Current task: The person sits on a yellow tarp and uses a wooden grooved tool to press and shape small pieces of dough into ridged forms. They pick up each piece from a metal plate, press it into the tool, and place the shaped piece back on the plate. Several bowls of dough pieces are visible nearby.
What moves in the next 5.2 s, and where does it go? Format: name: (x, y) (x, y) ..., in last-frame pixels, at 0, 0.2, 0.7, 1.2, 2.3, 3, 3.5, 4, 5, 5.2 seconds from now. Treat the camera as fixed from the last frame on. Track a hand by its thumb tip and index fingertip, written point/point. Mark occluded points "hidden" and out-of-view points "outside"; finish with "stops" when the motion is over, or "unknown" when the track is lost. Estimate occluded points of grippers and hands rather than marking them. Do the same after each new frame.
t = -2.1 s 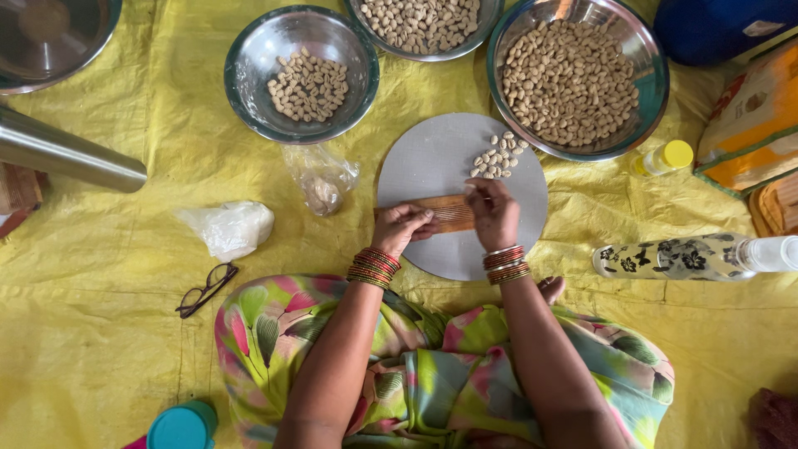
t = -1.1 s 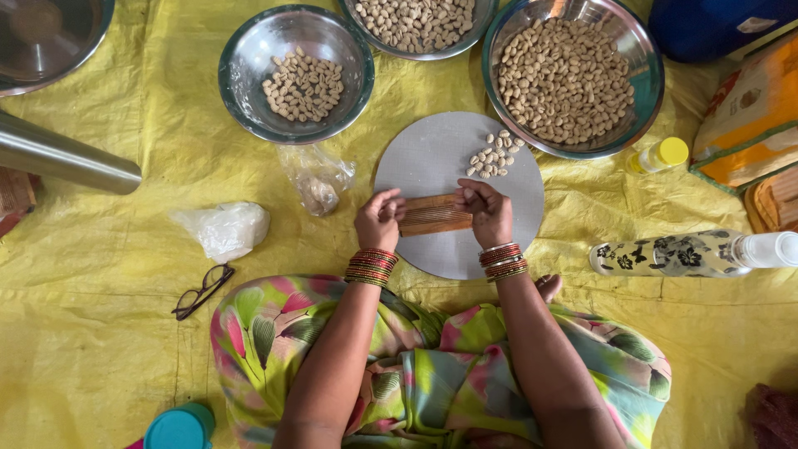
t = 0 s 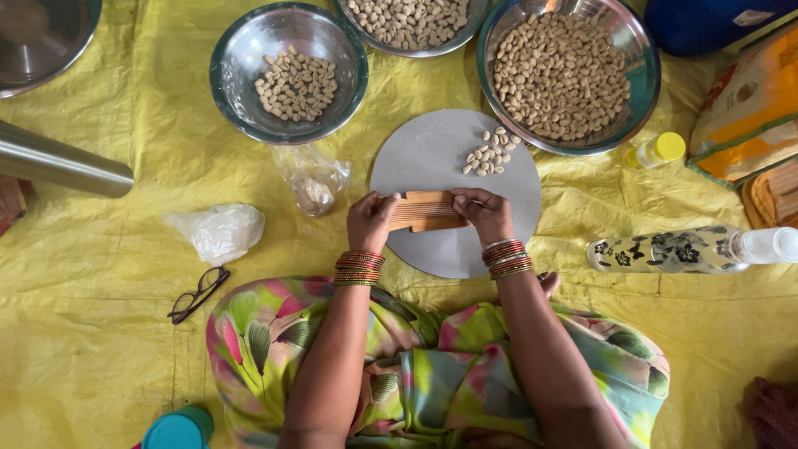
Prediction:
small dough piece: hidden hidden (442, 211) (446, 211) (449, 207) (487, 182) (453, 164) stops
left hand: (397, 193)/(383, 214) (407, 199)/(395, 216) (408, 200)/(390, 218) (403, 200)/(383, 218) (380, 189)/(370, 217) (375, 194)/(366, 201) (420, 210)/(418, 179) (417, 211)/(421, 214) (387, 209)/(364, 203) (389, 205)/(366, 200)
right hand: (459, 198)/(455, 193) (452, 208)/(448, 202) (449, 211)/(446, 205) (452, 211)/(449, 206) (467, 205)/(459, 202) (487, 186)/(490, 173) (425, 227)/(420, 205) (433, 216)/(428, 205) (467, 192)/(460, 194) (463, 196)/(459, 193)

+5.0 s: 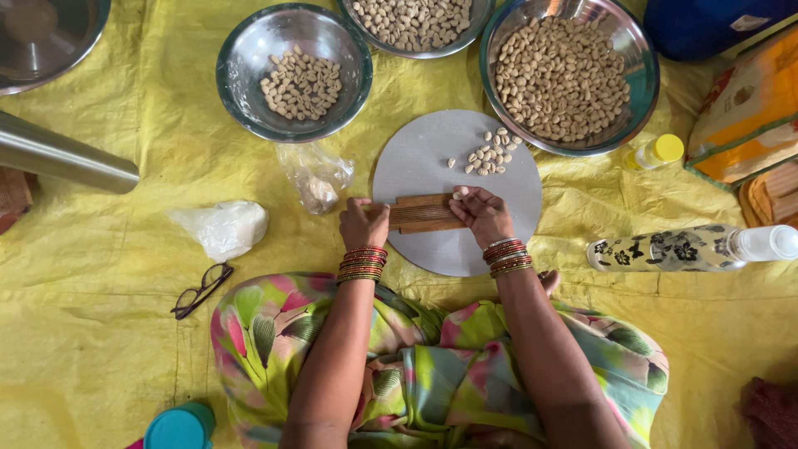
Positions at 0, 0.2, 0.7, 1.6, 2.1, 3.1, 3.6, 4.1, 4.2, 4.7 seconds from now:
small dough piece: (463, 191) (460, 195) (445, 202) (424, 205) (424, 214) (466, 187) (456, 200) (445, 201) (436, 207) (431, 211)
left hand: (386, 209)/(363, 203) (388, 204)/(366, 199) (401, 194)/(386, 216) (423, 203)/(421, 202) (426, 213)/(428, 220) (381, 202)/(393, 199) (384, 211)/(369, 211) (405, 197)/(388, 216) stops
right hand: (465, 191)/(458, 193) (461, 195)/(458, 192) (449, 202)/(446, 199) (431, 212)/(430, 201) (433, 219)/(432, 208) (468, 187)/(466, 184) (458, 199)/(456, 195) (451, 202)/(447, 197) (438, 208)/(437, 203) (434, 213)/(434, 206)

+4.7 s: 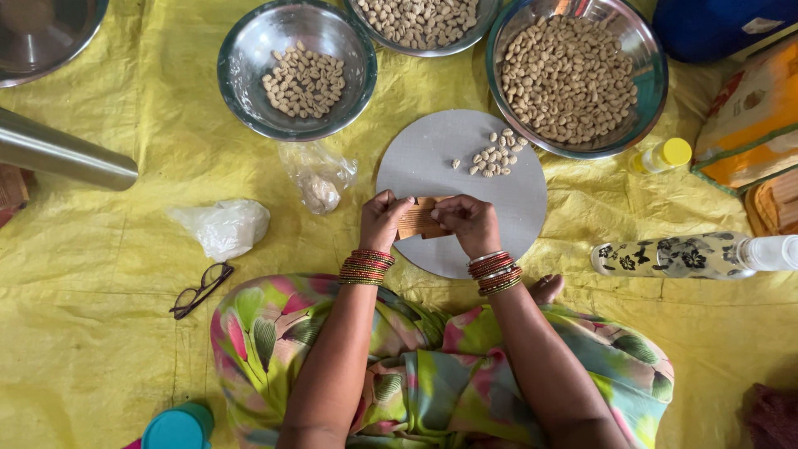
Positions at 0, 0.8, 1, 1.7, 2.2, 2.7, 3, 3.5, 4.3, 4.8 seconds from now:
small dough piece: (435, 213) (443, 212) (444, 211) (453, 211) (454, 209) (444, 210) hidden hidden hidden hidden
left hand: (411, 199)/(391, 215) (407, 199)/(389, 214) (404, 199)/(387, 214) (404, 198)/(385, 214) (396, 196)/(379, 214) (394, 193)/(378, 213) (388, 190)/(377, 212) (385, 189)/(374, 211) (380, 188)/(370, 210) (375, 185)/(371, 208)
right hand: (438, 215)/(438, 207) (448, 213)/(447, 206) (450, 213)/(449, 206) (460, 212)/(458, 208) (466, 211)/(463, 209) (445, 208)/(453, 200) (460, 211)/(459, 205) (454, 215)/(460, 212) (453, 214)/(457, 210) (444, 221)/(458, 209)

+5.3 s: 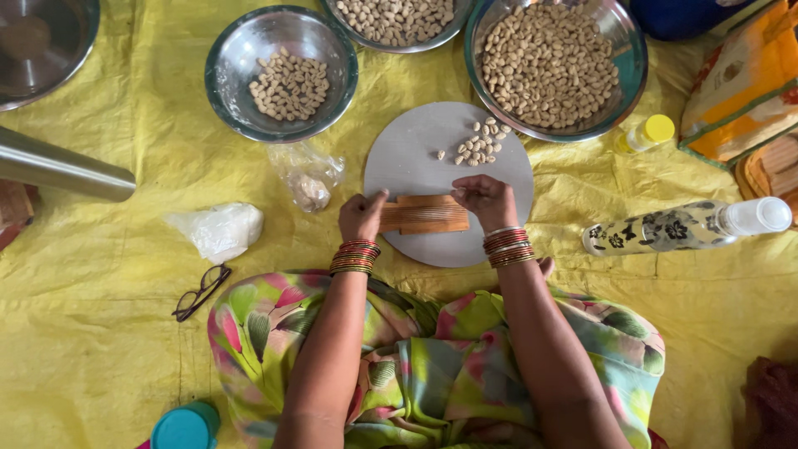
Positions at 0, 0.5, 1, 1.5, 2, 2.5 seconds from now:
small dough piece: hidden hidden hidden hidden (449, 197) (434, 203)
left hand: (383, 192)/(371, 216) (400, 191)/(381, 206) (390, 188)/(372, 206) (389, 189)/(371, 207) (388, 190)/(372, 207) (379, 188)/(367, 193)
right hand: (458, 193)/(459, 184) (466, 190)/(457, 189) (463, 191)/(456, 188) (461, 191)/(454, 191) (458, 196)/(449, 188) (434, 204)/(432, 195)

